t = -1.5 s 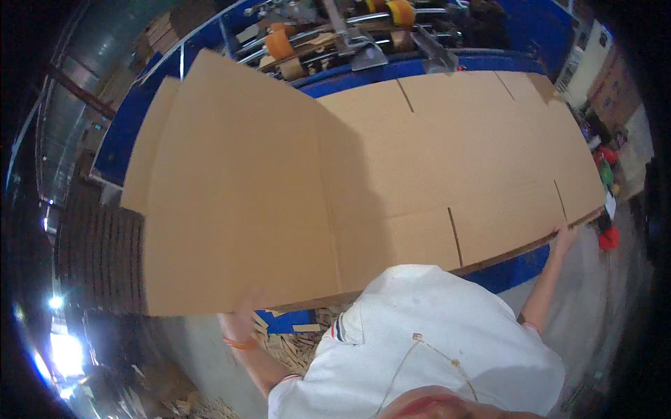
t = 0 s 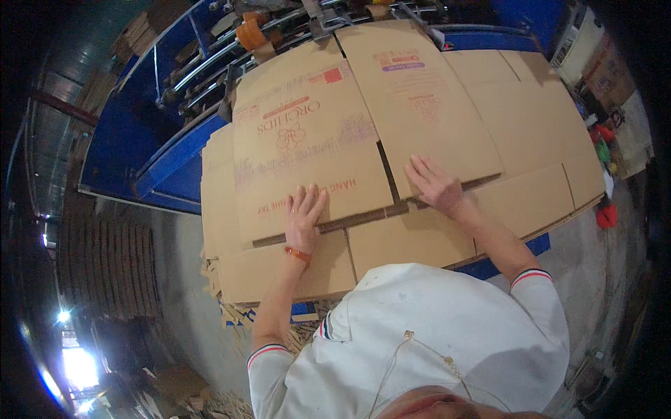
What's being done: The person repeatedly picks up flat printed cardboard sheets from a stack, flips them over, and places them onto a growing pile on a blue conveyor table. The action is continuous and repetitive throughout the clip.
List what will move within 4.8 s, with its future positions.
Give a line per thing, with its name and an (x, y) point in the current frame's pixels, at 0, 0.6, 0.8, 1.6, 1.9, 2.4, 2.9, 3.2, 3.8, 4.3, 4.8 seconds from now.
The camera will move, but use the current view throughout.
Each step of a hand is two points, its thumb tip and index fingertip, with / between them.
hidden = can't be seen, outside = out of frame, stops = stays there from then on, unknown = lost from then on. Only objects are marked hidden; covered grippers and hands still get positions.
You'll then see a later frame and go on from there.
printed cardboard box sheet: (356, 126) (330, 104) (326, 102) (282, 60) (282, 60) (282, 60) (282, 60) (282, 60) hidden hidden hidden
printed cardboard box sheet: (409, 236) (409, 236) (409, 236) (409, 236) (330, 190) (319, 200) (374, 165) (376, 155) (335, 150) (348, 138) (335, 82)
left hand: (310, 221)/(324, 191) (306, 172)/(321, 148) (306, 163)/(319, 141) (233, 184)/(222, 183) (217, 225)/(211, 239) (176, 228)/(166, 235) (219, 302)/(208, 281) (169, 256)/(158, 246) (229, 245)/(220, 236) (308, 240)/(324, 214) (291, 152)/(301, 128)
right hand: (420, 193)/(411, 168) (410, 139)/(392, 123) (408, 126)/(392, 110) (408, 88)/(421, 66) (412, 83)/(419, 65) (413, 111)/(418, 96) (517, 197)/(533, 190) (577, 218)/(572, 213) (497, 159)/(504, 134) (430, 211)/(420, 187) (401, 116)/(390, 97)

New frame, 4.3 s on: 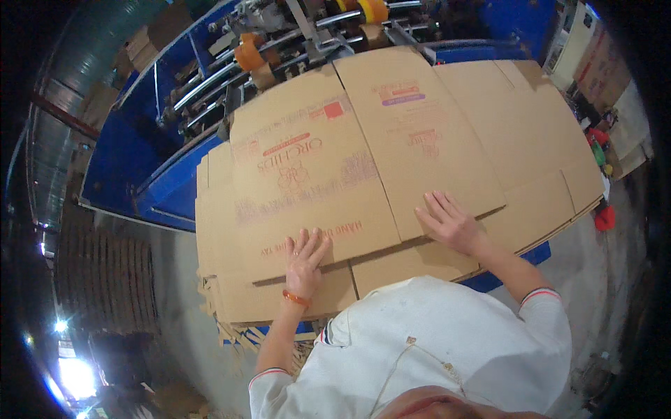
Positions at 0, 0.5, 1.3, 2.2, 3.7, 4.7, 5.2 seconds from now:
printed cardboard box sheet: (351, 162) (336, 105) (284, 65) (284, 65) hidden hidden hidden
printed cardboard box sheet: (419, 260) (419, 260) (419, 260) (419, 260) (419, 260) (343, 189) (363, 195)
small cardboard scrap strip: hidden hidden (206, 169) (183, 203) hidden hidden hidden
left hand: (313, 262)/(329, 237) (294, 176)/(304, 152) (213, 175)/(203, 180) (190, 181)/(186, 191) (181, 214)/(179, 227) (196, 224)/(192, 229) (156, 203)/(161, 200)
right hand: (432, 230)/(422, 209) (401, 137)/(390, 119) (433, 138)/(429, 127) (442, 132)/(437, 125) (447, 136)/(443, 128) (433, 139)/(431, 133) (429, 145)/(429, 135)

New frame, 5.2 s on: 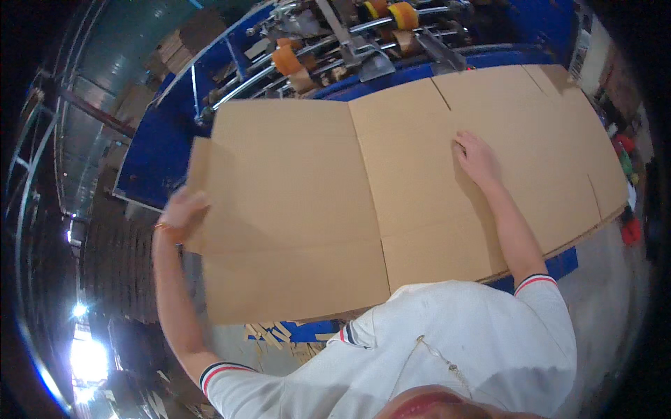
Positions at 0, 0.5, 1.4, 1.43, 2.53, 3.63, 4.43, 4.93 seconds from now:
printed cardboard box sheet: (398, 183) (411, 184) (374, 173) (373, 173) (380, 121) (352, 69) stops
printed cardboard box sheet: hidden hidden (449, 262) (449, 262) (449, 262) (388, 204) (400, 209) (386, 199)
left hand: (196, 194)/(201, 192) (295, 296)/(277, 274) (258, 256)/(253, 249) (269, 255)/(262, 246) (332, 182)/(344, 158) (241, 238)/(237, 247) (272, 316)/(263, 280) (218, 262)/(214, 257)
right hand: (460, 150)/(460, 140) (581, 216)/(588, 211) (530, 195)/(537, 179) (529, 188)/(537, 171) (438, 150)/(423, 133) (455, 184)/(454, 166) (523, 205)/(530, 189) (601, 236)/(598, 231)

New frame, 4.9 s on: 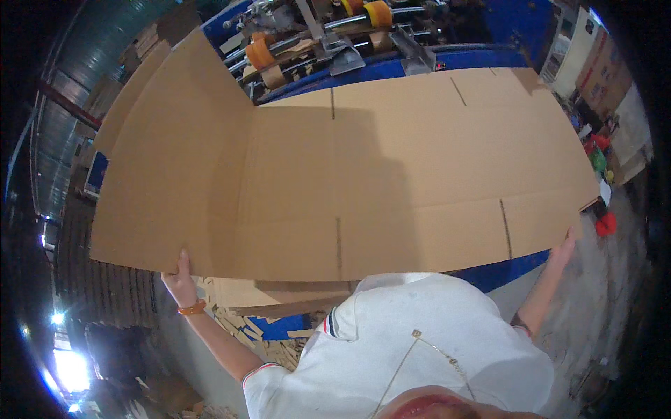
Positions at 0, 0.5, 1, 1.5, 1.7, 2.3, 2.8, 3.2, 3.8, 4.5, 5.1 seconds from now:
printed cardboard box sheet: (351, 183) (336, 160) (353, 140) (326, 83) (310, 63) (310, 63) (310, 63) (310, 63) (310, 63) hidden hidden
printed cardboard box sheet: (304, 292) (304, 292) (304, 292) (304, 292) (304, 292) (357, 184) (362, 186) (352, 181) (341, 163) (355, 149) (367, 188)
left hand: (185, 254)/(181, 249) (251, 250)/(238, 234) (306, 238)/(324, 212) (282, 176)/(280, 154) (231, 232)/(217, 226) (199, 240)/(187, 247) (220, 320)/(204, 285) (171, 258)/(159, 252) (255, 244)/(247, 229) (318, 236)/(333, 210) (323, 292)/(336, 267)
right hand: (573, 224)/(571, 220) (490, 178)/(492, 155) (415, 211)/(402, 195) (411, 118)/(412, 97) (430, 152)/(432, 131) (439, 175)/(436, 159) (521, 199)/(528, 191) (569, 231)/(564, 225) (486, 179)/(488, 155) (429, 211)/(415, 190) (437, 265)/(428, 250)

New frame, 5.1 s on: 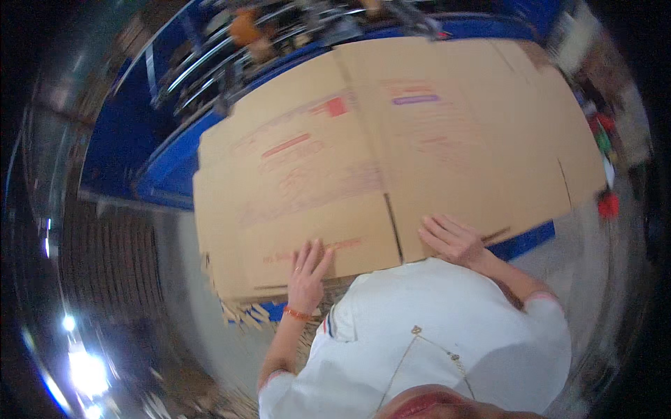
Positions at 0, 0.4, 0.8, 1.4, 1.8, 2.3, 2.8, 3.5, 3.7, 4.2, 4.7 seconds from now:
printed cardboard box sheet: (362, 162) (376, 159) (393, 162) (351, 93) (360, 25) (360, 46) (345, 78) (328, 103) (320, 118) (351, 160) (363, 155)
left hand: (320, 273)/(332, 248) (269, 217)/(251, 205) (227, 185)/(236, 197) (189, 175)/(200, 171) (176, 196)/(200, 183) (113, 109)/(151, 100) (141, 130)/(168, 127) (183, 159)/(202, 143) (193, 166)/(216, 165) (310, 240)/(297, 210) (218, 237)/(208, 233)
right hand: (437, 245)/(427, 230) (421, 245)/(418, 230) (550, 208)/(557, 197) (446, 118)/(471, 91) (514, 128)/(519, 97) (449, 172)/(466, 136) (435, 209)/(442, 178) (394, 182)/(407, 145) (380, 152)/(390, 123) (384, 119)/(391, 112) (570, 220)/(576, 222)

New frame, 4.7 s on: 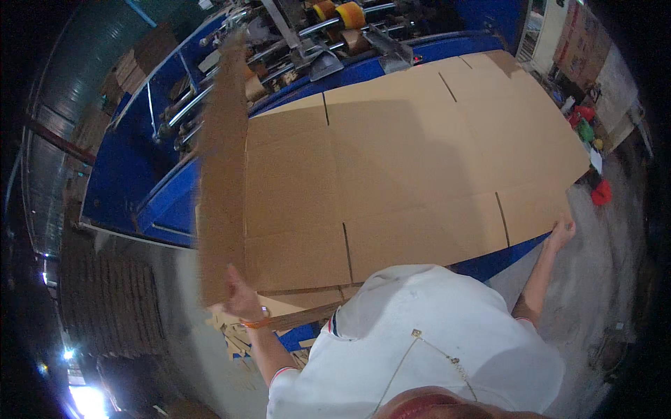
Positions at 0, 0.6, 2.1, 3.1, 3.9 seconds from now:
printed cardboard box sheet: (367, 178) (349, 165) (290, 67) stops
printed cardboard box sheet: (304, 301) (304, 301) (357, 191) (340, 199) (343, 179)
left hand: (230, 268)/(220, 264) (263, 264)/(253, 238) (214, 264)/(206, 269) (131, 286)/(146, 255) (193, 272)/(188, 269)
right hand: (562, 211)/(568, 213) (490, 172)/(496, 156) (445, 168)/(445, 150) (453, 180)/(453, 163) (569, 203)/(567, 197)

